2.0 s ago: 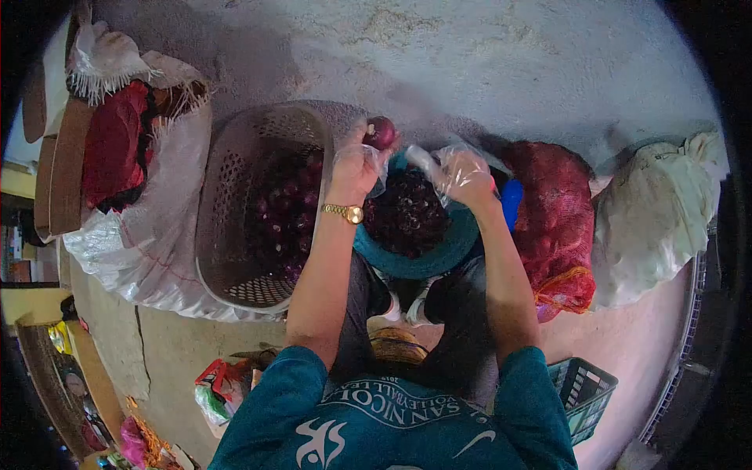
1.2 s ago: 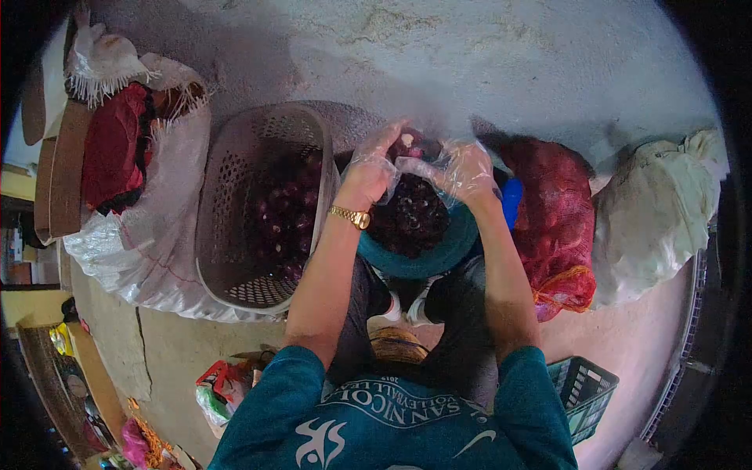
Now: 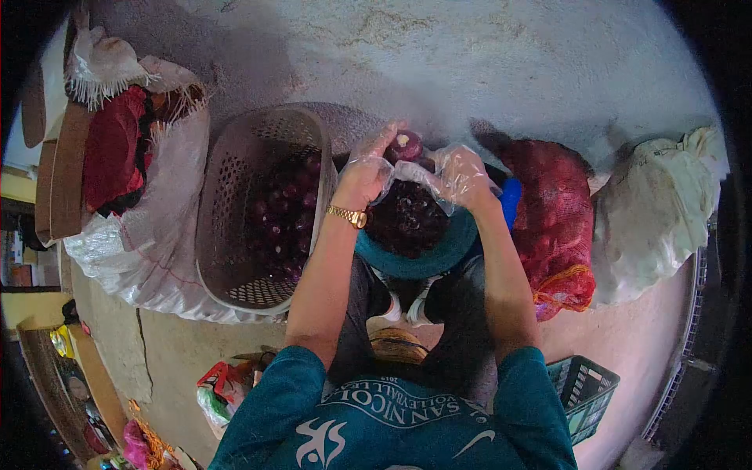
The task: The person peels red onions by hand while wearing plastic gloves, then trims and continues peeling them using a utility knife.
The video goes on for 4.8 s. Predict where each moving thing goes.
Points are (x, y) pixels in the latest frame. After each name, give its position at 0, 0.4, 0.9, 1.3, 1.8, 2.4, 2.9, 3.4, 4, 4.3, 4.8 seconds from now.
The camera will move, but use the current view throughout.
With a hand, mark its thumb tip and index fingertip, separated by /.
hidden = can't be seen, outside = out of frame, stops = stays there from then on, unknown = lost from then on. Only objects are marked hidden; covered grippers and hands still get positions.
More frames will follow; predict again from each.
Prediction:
right hand: (417, 173)/(432, 158) (414, 174)/(439, 157) (411, 170)/(434, 148) (409, 175)/(431, 163) (410, 172)/(441, 148) (415, 164)/(436, 152) (408, 180)/(431, 170) (409, 166)/(441, 142) (423, 163)/(438, 154) (415, 178)/(430, 163) (409, 170)/(439, 150)

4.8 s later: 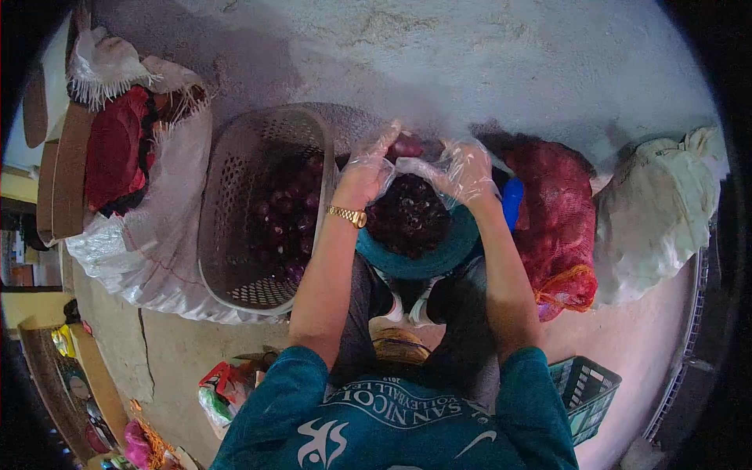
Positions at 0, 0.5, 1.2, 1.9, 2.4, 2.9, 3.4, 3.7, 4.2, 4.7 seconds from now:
left hand: (395, 125)/(402, 130) (399, 132)/(409, 129) (403, 130)/(409, 133) (399, 130)/(400, 127) (407, 153)/(408, 127) (405, 134)/(406, 129) (405, 129)/(403, 130) (404, 137)/(399, 141) (396, 120)/(403, 131) (399, 126)/(406, 141)
right hand: (411, 170)/(440, 150) (420, 162)/(442, 144) (410, 166)/(439, 146) (417, 171)/(431, 159) (416, 167)/(441, 142) (413, 164)/(435, 151) (417, 166)/(436, 152) (412, 187)/(427, 169) (416, 169)/(436, 139) (414, 170)/(433, 148)

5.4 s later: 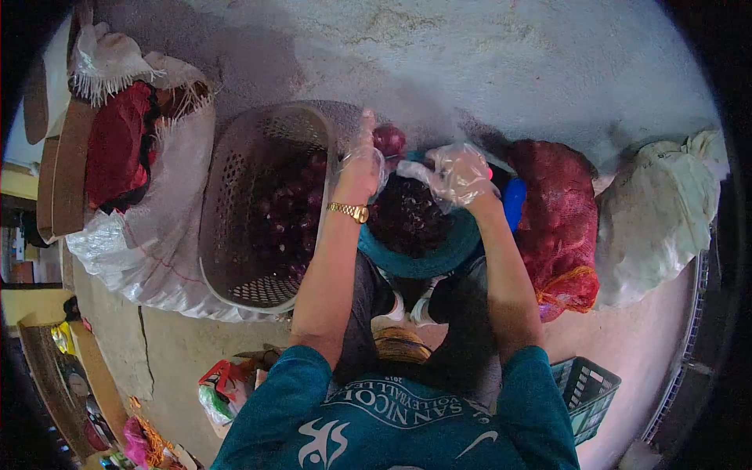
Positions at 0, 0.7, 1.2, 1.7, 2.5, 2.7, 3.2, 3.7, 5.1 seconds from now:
red onion: (389, 141) (407, 149) (393, 141) (396, 142) (413, 151) (413, 150) (414, 147) (397, 135) (398, 140)
left hand: (368, 112)/(383, 125) (387, 116)/(409, 142) (367, 113)/(399, 131) (370, 118)/(398, 127) (406, 129)/(416, 133) (404, 128)/(415, 135) (403, 134)/(413, 134) (387, 119)/(395, 121) (373, 116)/(402, 125)
right hand: (417, 181)/(433, 163) (411, 169)/(436, 144) (408, 189)/(426, 171) (415, 171)/(441, 147) (413, 167)/(439, 146) (413, 165)/(440, 142) (421, 175)/(438, 155) (417, 172)/(442, 156) (408, 161)/(432, 135)

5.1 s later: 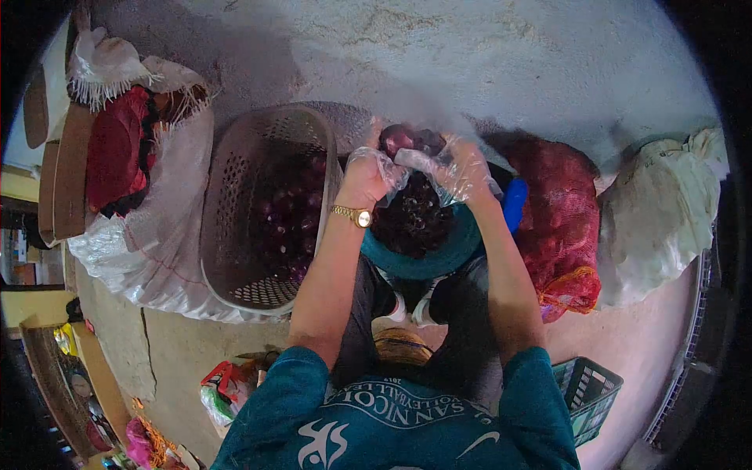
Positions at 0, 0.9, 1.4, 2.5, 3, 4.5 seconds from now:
red onion: (397, 141) (372, 133) (373, 132) (408, 153) (408, 157) (405, 146)
left hand: (372, 118)/(401, 126) (344, 118)/(376, 118) (350, 116)/(370, 118) (392, 133)/(408, 135) (397, 131)/(413, 142) (392, 126)/(410, 131)
right hand: (406, 163)/(431, 136) (421, 165)/(443, 170) (422, 171)/(445, 156) (424, 176)/(448, 141) (419, 179)/(441, 141) (414, 173)/(440, 141)

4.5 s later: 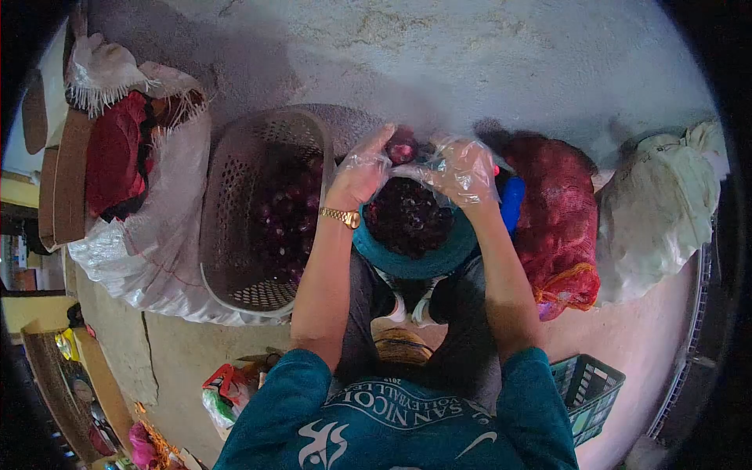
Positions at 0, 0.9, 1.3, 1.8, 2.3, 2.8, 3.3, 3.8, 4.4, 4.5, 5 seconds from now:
red onion: (401, 146) (400, 141) (400, 138) (402, 132) stops
left hand: (387, 127)/(405, 131) (388, 123)/(401, 122) (386, 120)/(393, 119) (389, 121)/(395, 120) (386, 122)/(399, 121) (392, 121)/(399, 122) (389, 124)/(399, 126) (392, 122)/(401, 128) (391, 124)/(405, 123) (394, 124)/(402, 122) (387, 122)/(395, 121)
right hand: (410, 173)/(435, 140) (408, 168)/(439, 143) (405, 162)/(441, 152) (404, 156)/(442, 151) (408, 155)/(445, 151) (409, 157)/(441, 147) (412, 154)/(447, 150) (410, 153)/(443, 139) (408, 153)/(447, 147) (408, 151)/(447, 145) (413, 155)/(446, 143)

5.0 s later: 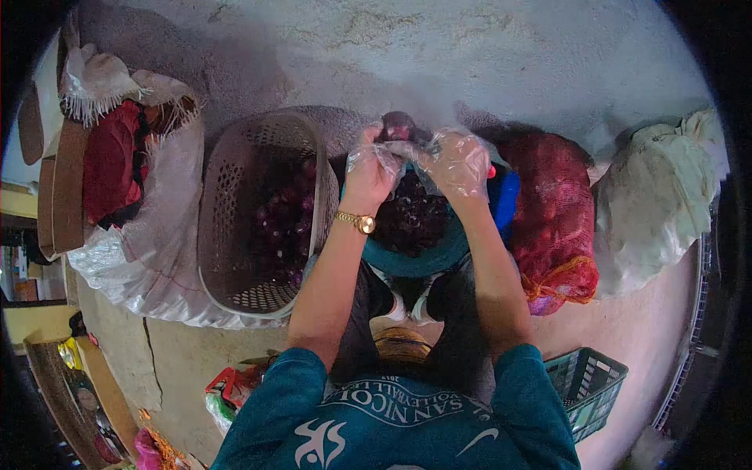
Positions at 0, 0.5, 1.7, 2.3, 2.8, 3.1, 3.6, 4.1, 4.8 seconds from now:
red onion: (397, 128) (397, 128) (400, 129) (402, 129) (401, 130) (393, 130) (361, 133) (377, 133) (392, 144)
left hand: (378, 122)/(385, 121) (378, 119)/(388, 122) (375, 119)/(399, 120) (377, 119)/(402, 119) (378, 120)/(399, 122) (377, 122)/(381, 118) (341, 121)/(353, 122) (353, 117)/(373, 119) (376, 126)/(392, 129)
right hand: (404, 153)/(437, 140) (403, 148)/(437, 134) (410, 146)/(430, 131) (415, 148)/(428, 135) (402, 155)/(431, 162) (410, 159)/(437, 159) (422, 165)/(441, 157) (427, 147)/(445, 139) (402, 166)/(429, 136)

